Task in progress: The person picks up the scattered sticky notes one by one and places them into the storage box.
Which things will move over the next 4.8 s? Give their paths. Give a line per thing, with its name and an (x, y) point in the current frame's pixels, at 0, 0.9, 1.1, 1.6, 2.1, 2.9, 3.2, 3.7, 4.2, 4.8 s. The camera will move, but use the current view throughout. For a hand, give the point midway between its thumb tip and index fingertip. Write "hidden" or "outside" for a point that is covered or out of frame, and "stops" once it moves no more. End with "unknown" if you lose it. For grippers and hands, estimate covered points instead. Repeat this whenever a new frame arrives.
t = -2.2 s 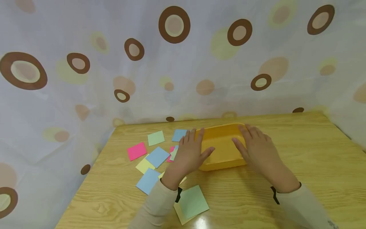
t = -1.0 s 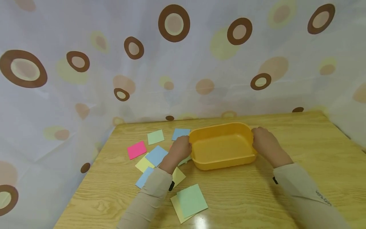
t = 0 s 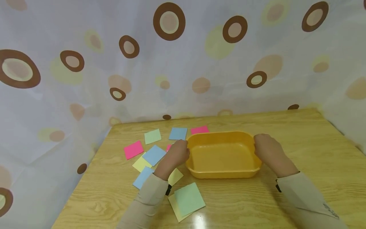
light green sticky note pad: (190, 199) (190, 199) (190, 199) (190, 197) (191, 177) (204, 163) (206, 164) (203, 161) (202, 160) (203, 157)
pale yellow sticky note pad: (176, 210) (176, 210) (176, 210) (176, 210) (176, 210) (176, 210) (176, 210) (176, 210) (176, 210) (184, 197)
left hand: (192, 149) (183, 153) (186, 182) (194, 195) (197, 171) (204, 160) (208, 159) (205, 162) (207, 153) (190, 195)

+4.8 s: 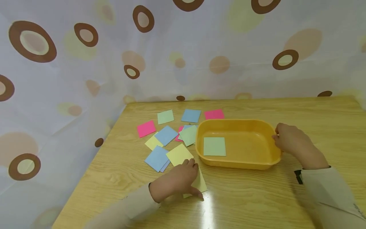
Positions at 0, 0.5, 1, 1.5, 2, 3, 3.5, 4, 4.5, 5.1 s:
pale yellow sticky note pad: (195, 183) (198, 185) (199, 185) (195, 193) (195, 193) (215, 142) (215, 146) stops
left hand: (201, 180) (206, 180) (207, 179) (207, 181) (201, 176) (215, 130) (216, 135) (231, 150) (228, 150) (231, 142)

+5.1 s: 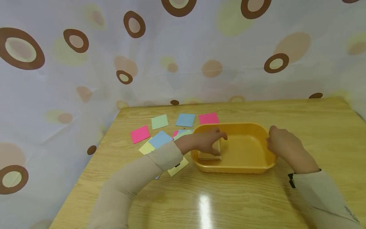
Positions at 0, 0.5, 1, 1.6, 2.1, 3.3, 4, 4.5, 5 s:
light green sticky note pad: (183, 135) (183, 135) (185, 139) (184, 138) (206, 127) (212, 150) stops
blue sticky note pad: (181, 132) (181, 132) (181, 132) (181, 132) (181, 132) (181, 132) (181, 132) (181, 132) (185, 140)
left hand: (225, 145) (192, 122) (192, 141) (188, 137) (207, 127) (214, 149) (210, 125) (190, 127) (196, 136)

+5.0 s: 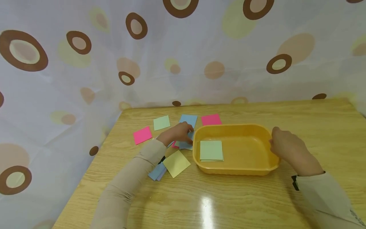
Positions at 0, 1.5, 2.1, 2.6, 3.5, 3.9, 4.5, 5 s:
blue sticky note pad: (186, 141) (189, 122) (223, 143) (218, 151) (220, 150) (224, 152) stops
left hand: (198, 137) (191, 124) (222, 142) (217, 150) (219, 150) (206, 130) (184, 163) (185, 162)

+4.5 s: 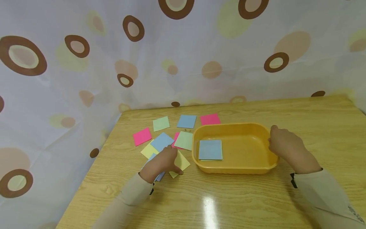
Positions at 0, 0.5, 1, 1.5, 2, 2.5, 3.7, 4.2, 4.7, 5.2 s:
pale yellow sticky note pad: (177, 164) (177, 165) (172, 163) (194, 133) (214, 146) (212, 148) (213, 152) stops
light green sticky note pad: (184, 141) (184, 141) (184, 141) (184, 141) (184, 141) (184, 141) (184, 141) (185, 142) (186, 142) (180, 130)
left hand: (184, 163) (184, 163) (179, 149) (196, 121) (220, 133) (219, 138) (202, 122) (192, 137) (193, 140) (186, 129)

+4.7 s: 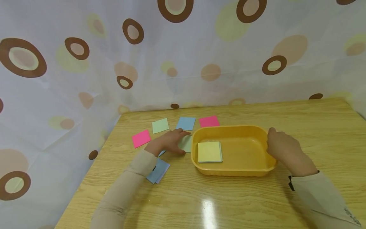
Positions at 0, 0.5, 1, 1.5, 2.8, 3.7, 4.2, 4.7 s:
light green sticky note pad: (185, 144) (179, 131) (213, 133) (212, 147) (209, 151) stops
left hand: (192, 142) (185, 131) (216, 132) (216, 146) (194, 126) (188, 140) (189, 143) (191, 140)

